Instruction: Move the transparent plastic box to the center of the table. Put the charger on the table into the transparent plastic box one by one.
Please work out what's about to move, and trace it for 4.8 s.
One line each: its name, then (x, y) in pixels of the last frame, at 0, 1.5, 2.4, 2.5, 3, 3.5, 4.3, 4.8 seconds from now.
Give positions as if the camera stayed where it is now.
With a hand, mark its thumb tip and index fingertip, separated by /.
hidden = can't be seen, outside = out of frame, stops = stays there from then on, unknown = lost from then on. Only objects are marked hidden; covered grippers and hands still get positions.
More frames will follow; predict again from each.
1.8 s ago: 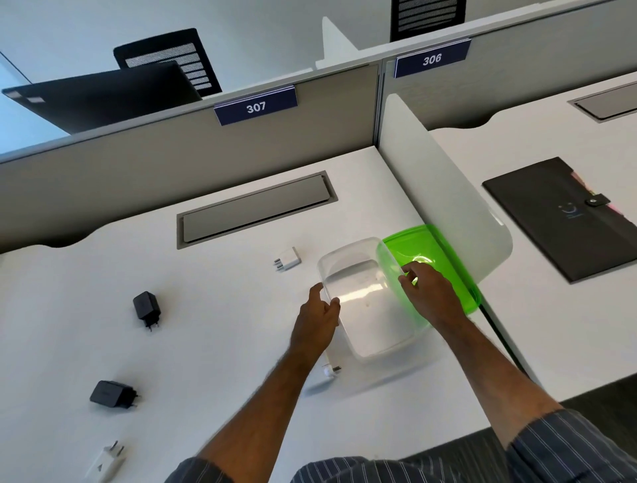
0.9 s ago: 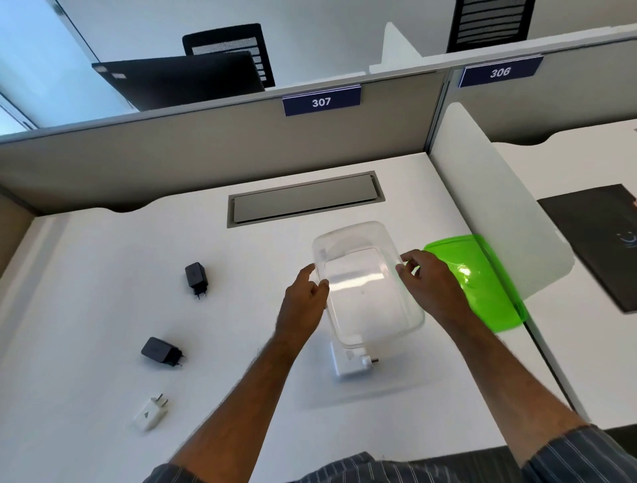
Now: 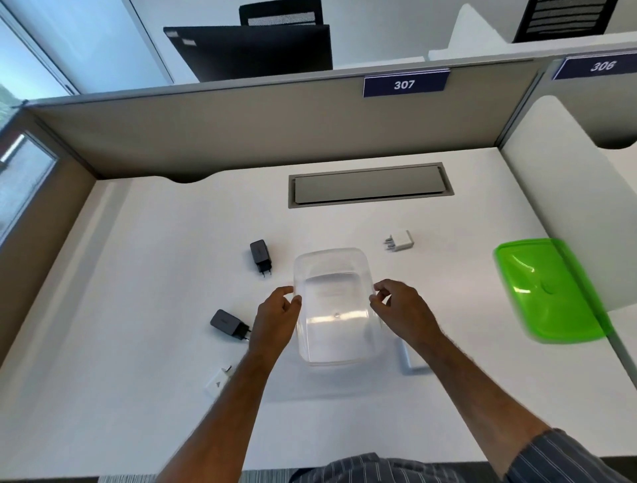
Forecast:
large white square charger: (414, 356) (419, 344) (328, 317) (325, 328) (320, 344) (317, 349) (332, 345) (332, 345)
left hand: (296, 296)/(294, 290) (290, 341)/(283, 314) (289, 341)/(283, 315) (290, 341)/(283, 314) (290, 341)/(282, 314) (291, 341)/(282, 315) (288, 343)/(283, 315) (292, 329)/(274, 306)
right hand: (372, 298)/(373, 293) (412, 367)/(410, 325) (318, 342)/(319, 300) (317, 350)/(318, 313) (313, 366)/(313, 329) (319, 352)/(315, 329) (345, 324)/(342, 313) (397, 281)/(399, 265)

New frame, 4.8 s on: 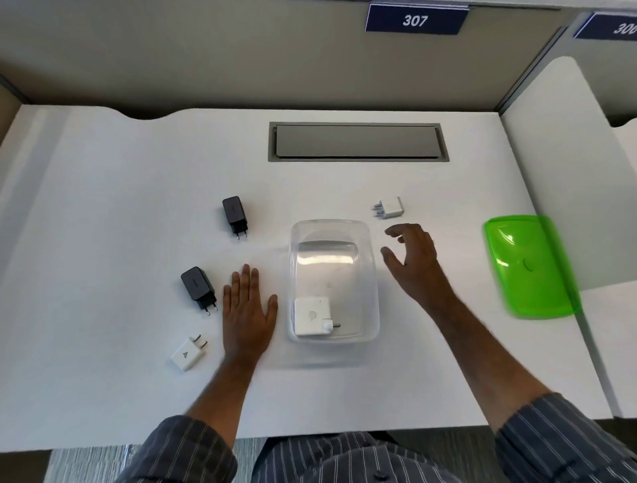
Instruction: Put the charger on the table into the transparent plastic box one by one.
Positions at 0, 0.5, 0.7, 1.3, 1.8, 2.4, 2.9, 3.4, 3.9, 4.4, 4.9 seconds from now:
small white charger: (391, 207) (391, 207) (391, 207) (390, 216) (389, 212) (339, 288) (344, 311) (352, 320) stops
right hand: (388, 252)/(391, 236) (390, 236)/(399, 212) (393, 229)/(394, 197) (399, 227)/(395, 211) (384, 226)/(388, 206) (354, 292)/(339, 280) (353, 299)/(344, 292) (351, 294)/(344, 289) (307, 226)/(309, 221) (265, 208)/(248, 201) (243, 199)/(224, 208)

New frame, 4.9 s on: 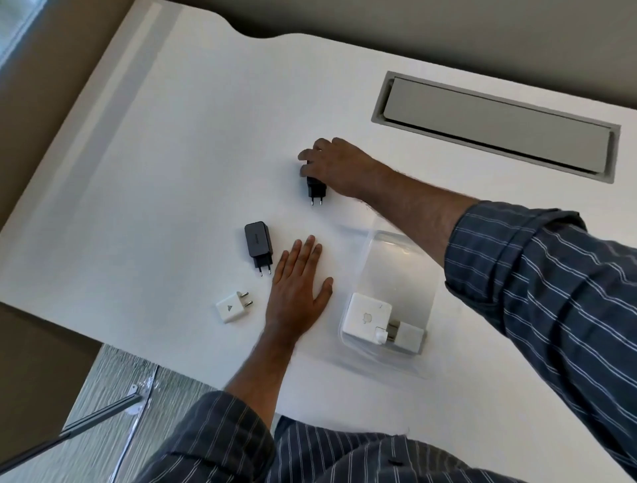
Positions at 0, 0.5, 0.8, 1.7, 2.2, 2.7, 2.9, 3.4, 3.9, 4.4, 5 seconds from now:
black charger: (316, 182) (313, 176) (327, 166) (401, 272) (390, 286) (385, 291) (385, 290) (386, 296) stops
left hand: (325, 277)/(314, 243) (325, 277)/(314, 243) (325, 277)/(313, 243) (325, 279)/(315, 245) (324, 278)/(315, 244) (325, 279)/(315, 244) (325, 278)/(315, 244) (324, 279)/(315, 246) (306, 321)/(306, 286) (292, 340)/(293, 305) (290, 340)/(290, 304)
right hand: (332, 162)/(308, 166) (328, 173)/(315, 160) (337, 177)/(329, 152) (403, 290)/(410, 269) (396, 299)/(404, 284) (406, 305)/(399, 289) (403, 306)/(399, 290) (383, 306)/(385, 289) (343, 281)/(343, 267) (295, 249)/(267, 239) (267, 229)/(256, 239)

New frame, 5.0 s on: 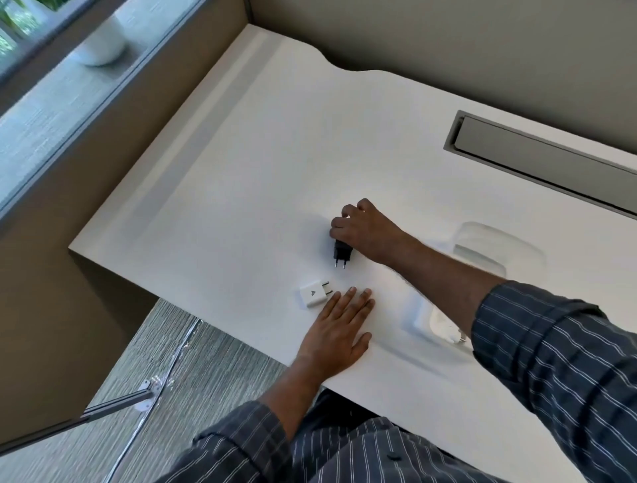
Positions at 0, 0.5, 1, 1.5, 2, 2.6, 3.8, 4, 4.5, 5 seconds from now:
black charger: (343, 246) (367, 233) (472, 233) (484, 272) (465, 278) stops
white charger with dark logo: (314, 294) (314, 294) (314, 294) (314, 294) (314, 294) (314, 294) (314, 294) (313, 292) (325, 277) (383, 246)
left hand: (366, 330)/(367, 298) (366, 332)/(367, 299) (384, 316)/(388, 284) (394, 301)/(398, 269) (393, 300)/(398, 267) (394, 301)/(398, 268) (349, 357)/(356, 322) (346, 360)/(352, 324) (347, 362)/(353, 325) (362, 337)/(370, 303)
right hand: (361, 225)/(344, 234) (386, 239)/(378, 223) (470, 251)/(482, 226) (486, 285)/(496, 271) (474, 286)/(473, 274) (481, 275)/(476, 261) (329, 287)/(328, 268) (313, 305)/(311, 274) (324, 285)/(324, 268) (379, 255)/(385, 237)

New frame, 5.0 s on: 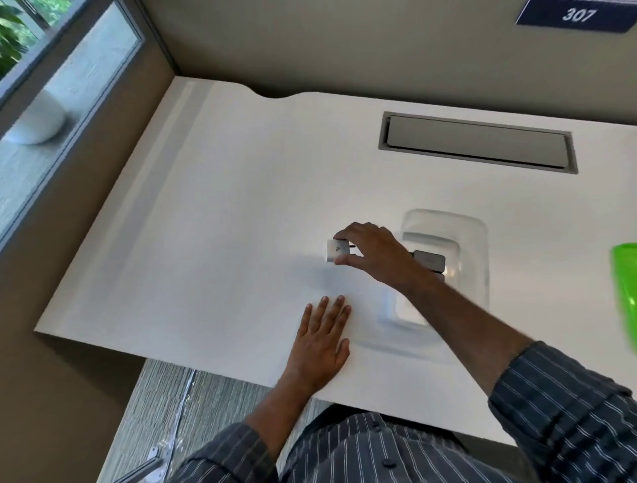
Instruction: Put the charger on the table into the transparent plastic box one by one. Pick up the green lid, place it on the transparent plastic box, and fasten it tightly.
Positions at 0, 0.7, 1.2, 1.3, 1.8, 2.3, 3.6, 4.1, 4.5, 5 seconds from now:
green plastic lid: (627, 291) (627, 291) (627, 291) (627, 291) (627, 291) (627, 291) (627, 291) (627, 291) outside outside
white charger with dark logo: (338, 250) (452, 234) (426, 237) (423, 237) (413, 241) stops
left hand: (344, 341)/(343, 307) (363, 288)/(362, 259) (364, 286)/(363, 256) (363, 286)/(362, 256) (364, 286)/(363, 257) (366, 282)/(364, 258) (553, 284)/(551, 255) (623, 309)/(613, 277) outside/(636, 288) outside/(633, 293)
right hand: (336, 259)/(338, 242) (448, 243)/(457, 232) (424, 241)/(434, 235) (421, 242)/(431, 237) (432, 245)/(422, 240) (441, 254)/(440, 239) (621, 320)/outside outside outside outside

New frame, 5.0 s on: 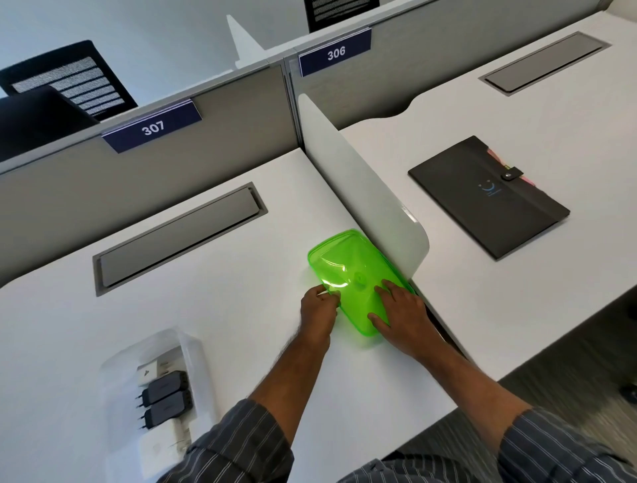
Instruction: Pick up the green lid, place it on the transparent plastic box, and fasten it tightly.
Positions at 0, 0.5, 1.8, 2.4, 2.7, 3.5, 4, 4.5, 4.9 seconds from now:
green plastic lid: (359, 281) (341, 283) (183, 379) (159, 407) (160, 400) (168, 401) (175, 401) (172, 401) (161, 396)
left hand: (338, 296)/(330, 289) (306, 310)/(303, 294) (110, 414)/(94, 389) (90, 401)/(81, 391) (99, 383)/(93, 369) (109, 379)/(108, 361) (113, 378)/(110, 360) (111, 385)/(104, 367) (107, 411)/(105, 405)
right hand: (373, 320)/(382, 292) (365, 286)/(380, 260) (202, 366)/(200, 341) (162, 399)/(162, 369) (162, 398)/(165, 368) (157, 371)/(165, 344) (134, 384)/(150, 334) (137, 382)/(151, 335) (132, 377)/(151, 331)

